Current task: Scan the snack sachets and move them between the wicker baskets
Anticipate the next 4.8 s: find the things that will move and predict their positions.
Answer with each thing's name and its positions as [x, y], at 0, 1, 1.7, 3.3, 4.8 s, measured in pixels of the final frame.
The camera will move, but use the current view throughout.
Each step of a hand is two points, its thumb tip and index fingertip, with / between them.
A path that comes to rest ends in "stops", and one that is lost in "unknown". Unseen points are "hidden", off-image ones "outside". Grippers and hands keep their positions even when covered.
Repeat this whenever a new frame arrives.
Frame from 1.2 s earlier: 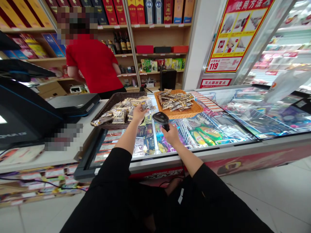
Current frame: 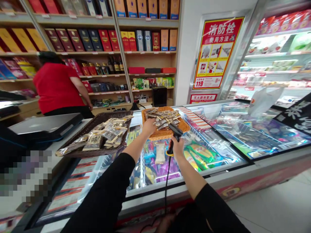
black handheld barcode scanner: [175, 133] [160, 139] [146, 142] [177, 131] [146, 142]
clear and gold snack sachet: [156, 121] [132, 122] [131, 126] hidden hidden
clear and gold snack sachet: hidden hidden hidden [157, 121] [129, 124]
left hand: [155, 125]/[157, 122] [132, 126]/[130, 125] [131, 131]/[129, 129] [158, 120]/[155, 119] [127, 129]/[128, 128]
right hand: [172, 136]/[174, 138] [157, 143]/[159, 144] [143, 152]/[146, 152] [173, 134]/[175, 136] [143, 150]/[145, 149]

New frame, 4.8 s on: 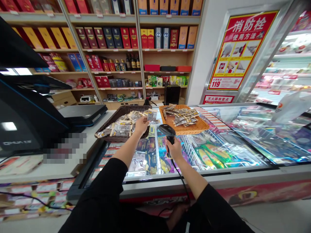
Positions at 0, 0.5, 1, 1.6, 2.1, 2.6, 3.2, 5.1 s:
black handheld barcode scanner: [168, 133] [172, 134] [171, 134] [199, 126] [197, 126] [170, 131] [166, 134] [182, 132]
clear and gold snack sachet: [151, 116] [140, 114] hidden hidden hidden hidden hidden hidden
clear and gold snack sachet: hidden hidden hidden [178, 119] [178, 122] [152, 121] [151, 121] hidden
left hand: [150, 121]/[150, 120] [137, 117]/[136, 117] [138, 107]/[138, 106] [175, 118]/[176, 119] [178, 123]/[176, 121] [154, 121]/[152, 121] [149, 120]/[150, 117] [154, 119]/[152, 118]
right hand: [166, 140]/[167, 140] [168, 139]/[170, 141] [167, 138]/[169, 141] [195, 129]/[196, 131] [193, 129]/[194, 131] [168, 139]/[169, 139] [165, 142]/[165, 142] [179, 136]/[181, 138]

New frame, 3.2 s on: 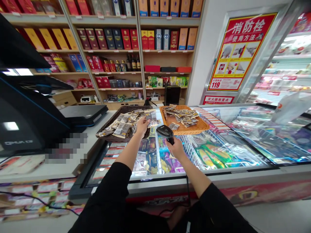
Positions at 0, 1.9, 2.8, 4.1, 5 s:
black handheld barcode scanner: [167, 133] [183, 132] hidden [203, 128] [192, 131]
clear and gold snack sachet: hidden hidden hidden [189, 117] [167, 118]
left hand: [150, 120]/[150, 117] [155, 119]/[152, 118] [149, 119]/[148, 115] [190, 124]/[191, 120] [164, 120]/[162, 119]
right hand: [165, 141]/[166, 142] [180, 135]/[181, 137] unknown

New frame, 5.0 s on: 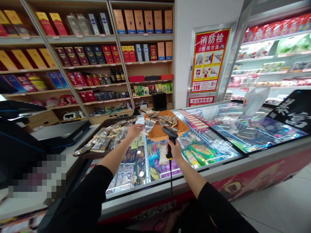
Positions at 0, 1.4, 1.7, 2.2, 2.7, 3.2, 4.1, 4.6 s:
black handheld barcode scanner: [171, 135] [161, 142] [173, 136] [182, 131] [183, 131] [164, 136] [156, 140] [167, 138]
clear and gold snack sachet: hidden hidden hidden hidden [170, 126] [142, 128] [141, 128] hidden
left hand: [145, 129]/[144, 128] [125, 134]/[127, 128] [132, 130]/[124, 128] [162, 123]/[161, 125] [172, 128]/[169, 126] [143, 128]/[140, 130] [141, 128]/[139, 128] [112, 132]/[107, 125]
right hand: [168, 139]/[170, 142] [158, 147]/[160, 148] [170, 139]/[172, 142] [179, 133]/[180, 136] [179, 132]/[181, 135] [164, 141]/[165, 143] [155, 148]/[156, 148] [163, 142]/[166, 145]

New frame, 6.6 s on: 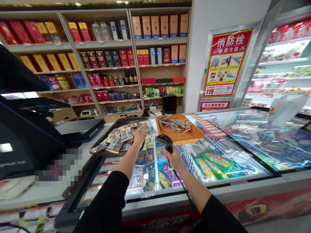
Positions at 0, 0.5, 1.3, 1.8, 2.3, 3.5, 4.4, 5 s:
black handheld barcode scanner: [166, 142] [163, 143] [165, 143] [175, 143] [175, 143] [203, 134] [169, 143] [169, 145]
clear and gold snack sachet: hidden hidden hidden hidden hidden [186, 123] [167, 129] [154, 133]
left hand: [149, 129]/[145, 128] [150, 130]/[147, 128] [149, 130]/[147, 127] [132, 141]/[130, 130] [136, 131]/[128, 123] [185, 127]/[185, 123] unknown
right hand: [164, 149]/[165, 151] [162, 152]/[164, 153] [164, 150]/[166, 153] [172, 146]/[174, 149] [172, 146]/[174, 149] [198, 136]/[199, 139] [167, 149]/[169, 152] [166, 151]/[167, 152]

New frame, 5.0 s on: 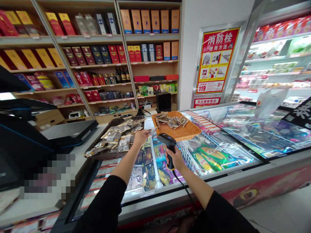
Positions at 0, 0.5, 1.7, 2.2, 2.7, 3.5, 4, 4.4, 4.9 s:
black handheld barcode scanner: [168, 142] [174, 141] [196, 130] [198, 133] [162, 144] [162, 144] [170, 141] [185, 134] [194, 133]
clear and gold snack sachet: hidden hidden hidden [171, 125] [146, 131] [146, 130] hidden hidden hidden
left hand: [150, 135]/[150, 133] [133, 134]/[135, 129] unknown
right hand: [166, 148]/[167, 149] [171, 146]/[172, 148] [193, 132]/[194, 135] [193, 135]/[195, 138] [161, 151]/[162, 151] [162, 152]/[163, 153] [168, 147]/[170, 150] [182, 138]/[183, 140] [190, 135]/[192, 138]

